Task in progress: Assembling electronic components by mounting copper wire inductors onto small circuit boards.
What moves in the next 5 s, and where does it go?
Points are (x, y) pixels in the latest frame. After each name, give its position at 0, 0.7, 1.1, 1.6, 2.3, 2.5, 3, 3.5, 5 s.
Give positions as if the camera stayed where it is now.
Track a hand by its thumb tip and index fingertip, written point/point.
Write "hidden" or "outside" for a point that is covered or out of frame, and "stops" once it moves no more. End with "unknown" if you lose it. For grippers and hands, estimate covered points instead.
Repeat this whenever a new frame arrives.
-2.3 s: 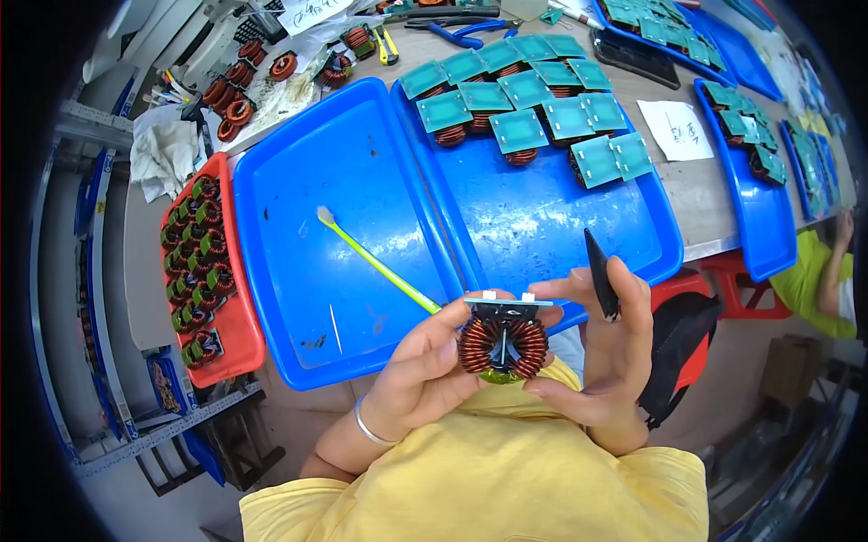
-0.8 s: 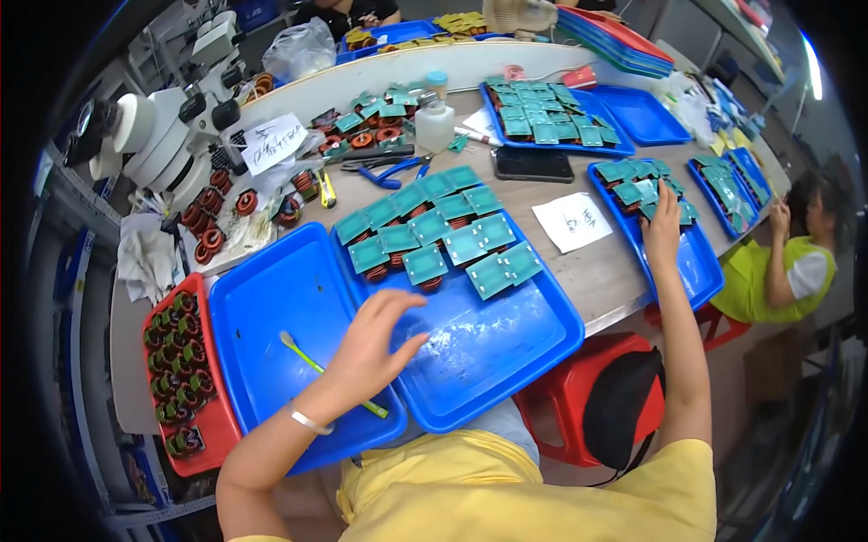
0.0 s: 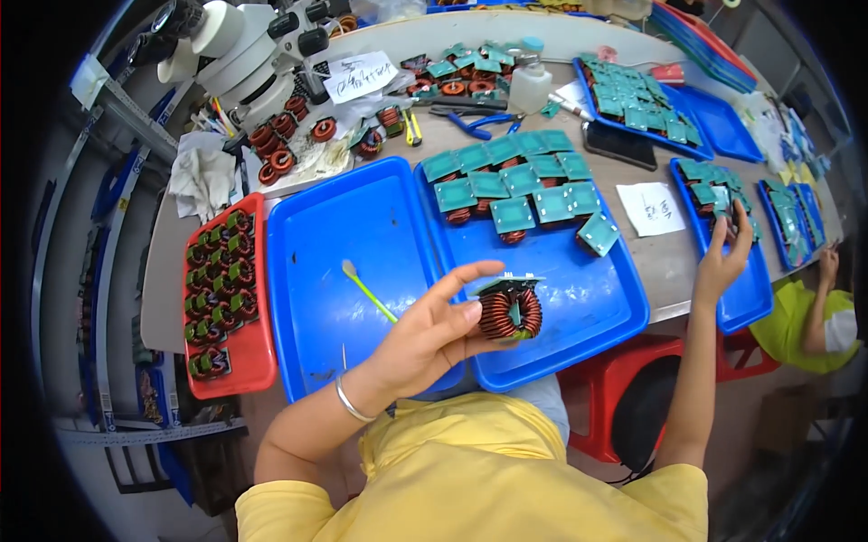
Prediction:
copper coil inductor on green board: (722, 203) (725, 223) stops
copper coil inductor on green board: (510, 308) (507, 367) (499, 380) (496, 388) (483, 377) (475, 374) (478, 380) (480, 383) (483, 366)
black pointed tool: (734, 221) (561, 321) (574, 335) (572, 337) (586, 323) (565, 330) (540, 335) (561, 333) (578, 337)
left hand: (483, 304)/(500, 269) (472, 369)/(494, 335) (494, 431)/(493, 343) (494, 448)/(494, 344) (486, 433)/(471, 341) (477, 427)/(470, 328) (477, 425)/(473, 340) (483, 439)/(461, 344) (443, 343)/(488, 325)
right hand: (720, 218)/(735, 202) (501, 406)/(565, 312) (497, 422)/(574, 321) (491, 432)/(572, 322) (511, 436)/(595, 311) (502, 435)/(573, 317) (482, 419)/(538, 324) (484, 423)/(562, 321) (543, 380)/(576, 324)

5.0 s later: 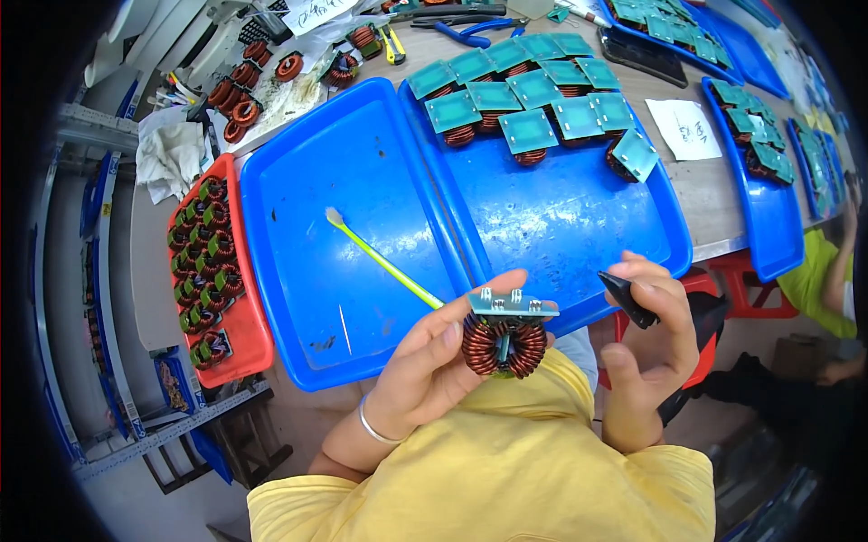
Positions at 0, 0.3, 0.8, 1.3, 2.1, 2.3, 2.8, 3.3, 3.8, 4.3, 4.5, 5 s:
copper coil inductor on green board: (506, 335) (506, 330) (519, 340) (660, 306) (755, 154) stops
copper coil inductor on green board: (632, 157) (632, 157) (632, 157) (632, 157) (632, 157) (633, 158) (552, 316) (505, 332) (509, 335) (499, 355) (502, 354) (509, 360)
black pointed tool: (628, 299) (627, 304) (586, 249) (624, 181) (654, 120) (658, 109) (588, 195) (584, 243) (556, 227) (585, 267) (595, 271) (621, 282)
left hand: (453, 316)/(509, 275) (454, 302)/(513, 276) (477, 324)/(518, 274) (543, 350)/(532, 252) (492, 283)/(506, 236) (468, 300)/(479, 258) (543, 343)/(548, 267) (517, 378)/(499, 293) (516, 368)/(497, 298) (505, 412)/(495, 307) (510, 411)/(499, 308) (509, 423)/(510, 313)
right hand: (583, 352)/(627, 284) (620, 326)/(628, 289) (558, 371)/(588, 236) (653, 324)/(703, 217) (651, 166)/(701, 112) (613, 178)/(660, 111) (571, 314)/(590, 170) (548, 372)/(589, 226) (516, 341)/(557, 217) (510, 402)/(587, 259) (512, 400)/(594, 264) (519, 402)/(621, 279)

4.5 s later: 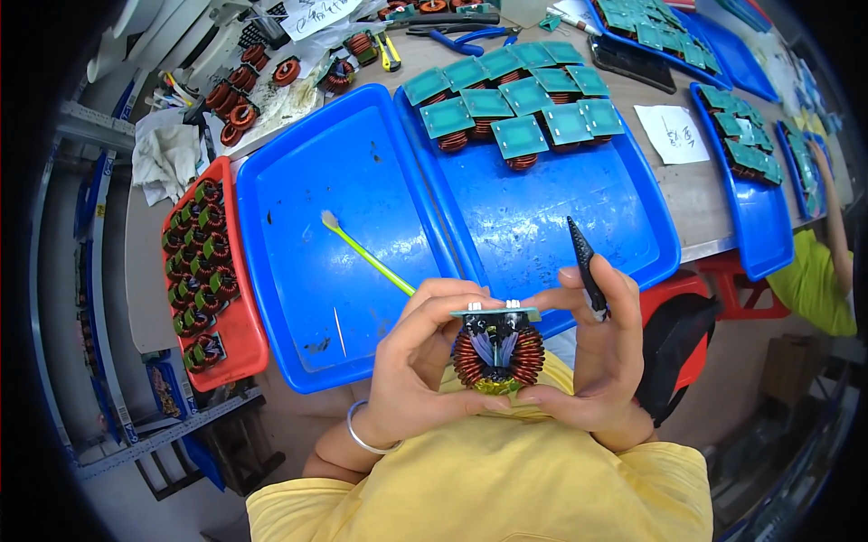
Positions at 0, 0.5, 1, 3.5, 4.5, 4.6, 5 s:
copper coil inductor on green board: (498, 350) (504, 356) (522, 271) hidden hidden hidden hidden
black pointed tool: (587, 267) (612, 277) (570, 226) hidden hidden hidden hidden
left hand: (506, 407)/(495, 304) (505, 418)/(505, 309) (497, 288)/(499, 229) unknown
right hand: (508, 396)/(586, 260) (514, 396)/(613, 273) (561, 275)/(599, 227) (582, 371)/(611, 373) (590, 440)/(601, 441) (576, 416)/(586, 414) outside

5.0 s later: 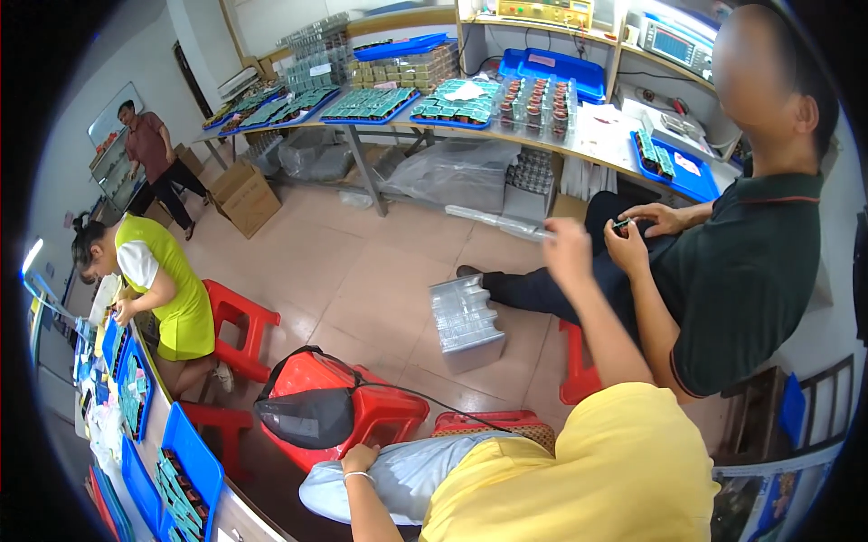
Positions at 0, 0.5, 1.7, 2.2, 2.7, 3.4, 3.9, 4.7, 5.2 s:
blue-handled cutting pliers: hidden outside outside (145, 532) (464, 112) (592, 150) hidden hidden hidden
left hand: (379, 446)/(367, 454) (378, 435)/(378, 439) (397, 532)/(388, 526) (382, 529)/(377, 522) (379, 499)/(377, 494) (406, 523)/(407, 522) (412, 533)/(411, 531) outside outside
right hand: (551, 242)/(551, 231) (456, 258)/(449, 248) outside (131, 527)/(135, 526) (459, 120)/(432, 104) (586, 144)/(562, 125) (356, 196)/(358, 201) outside outside

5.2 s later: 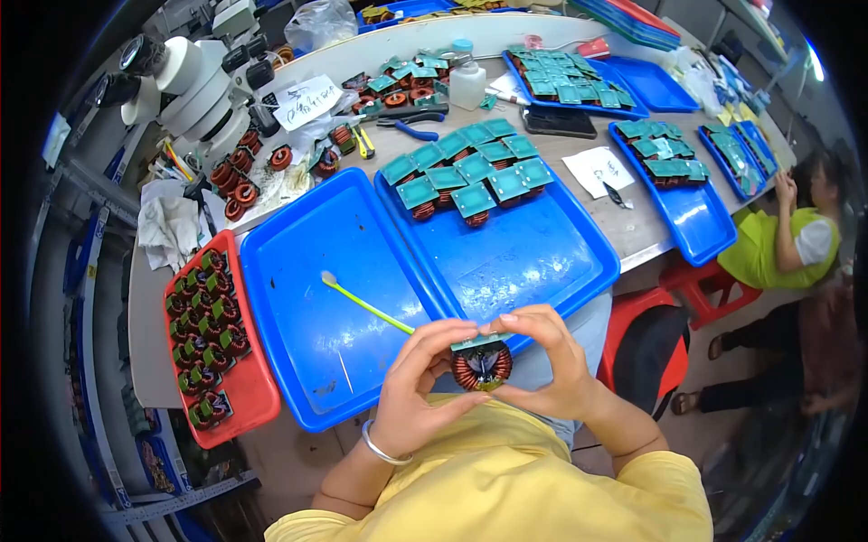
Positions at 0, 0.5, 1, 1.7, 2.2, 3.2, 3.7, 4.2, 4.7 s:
copper coil inductor on green board: (481, 360) (416, 341) (439, 309) (450, 319) (447, 326) (432, 334) (438, 339) (441, 344) (446, 343)
black pointed tool: (616, 196) (612, 195) (629, 185) (539, 260) (474, 272) (501, 297) (507, 309) (485, 282) (503, 282)
left hand: (488, 404)/(469, 336) (425, 371)/(386, 314) (454, 353)/(420, 284) (459, 367)/(436, 293) (435, 360)/(433, 296) (459, 380)/(412, 304) (462, 382)/(423, 303) (463, 393)/(422, 308) (466, 393)/(427, 310)
right hand: (488, 388)/(501, 324) (616, 204)/(625, 193) (632, 197)/(637, 193) (560, 268)/(546, 248) (463, 374)/(479, 265) (508, 319)/(503, 296) (519, 324)/(510, 306) (467, 379)/(488, 271) (462, 388)/(505, 269)

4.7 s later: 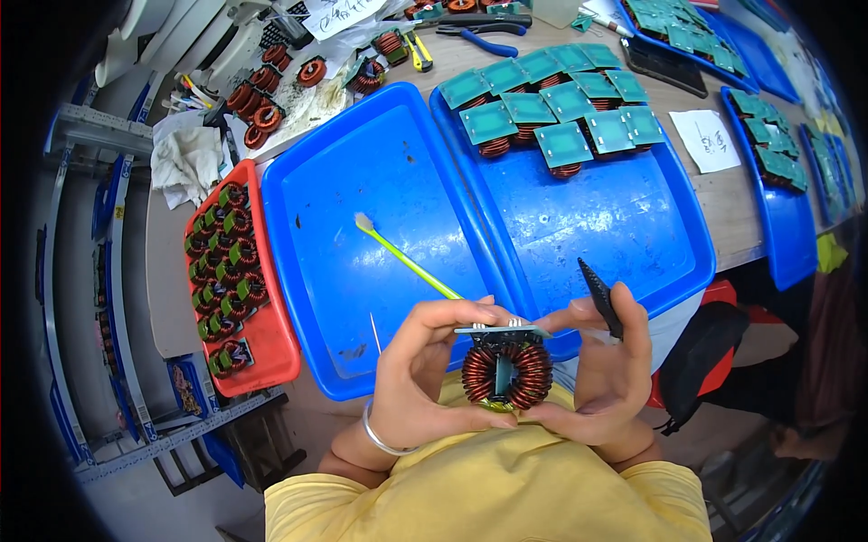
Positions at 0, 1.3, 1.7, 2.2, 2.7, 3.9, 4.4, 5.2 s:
copper coil inductor on green board: (506, 369) (507, 342) (502, 334) (505, 332) (511, 335) (540, 366) stops
black pointed tool: (601, 299) (619, 277) (648, 287) (637, 300) (623, 289) (617, 290) (616, 291) (600, 274)
left hand: (517, 426)/(488, 316) (480, 386)/(503, 296) (461, 356)/(515, 293) (462, 356)/(519, 295) (470, 355)/(528, 298) (521, 421)/(512, 302) (523, 429)/(512, 312) (537, 418)/(501, 315)
right hand: (513, 413)/(608, 281) (540, 396)/(630, 266) (659, 313)/(656, 270) (654, 311)/(649, 278) (614, 332)/(636, 274) (563, 376)/(623, 276) (571, 357)/(620, 277) (565, 342)/(603, 264)

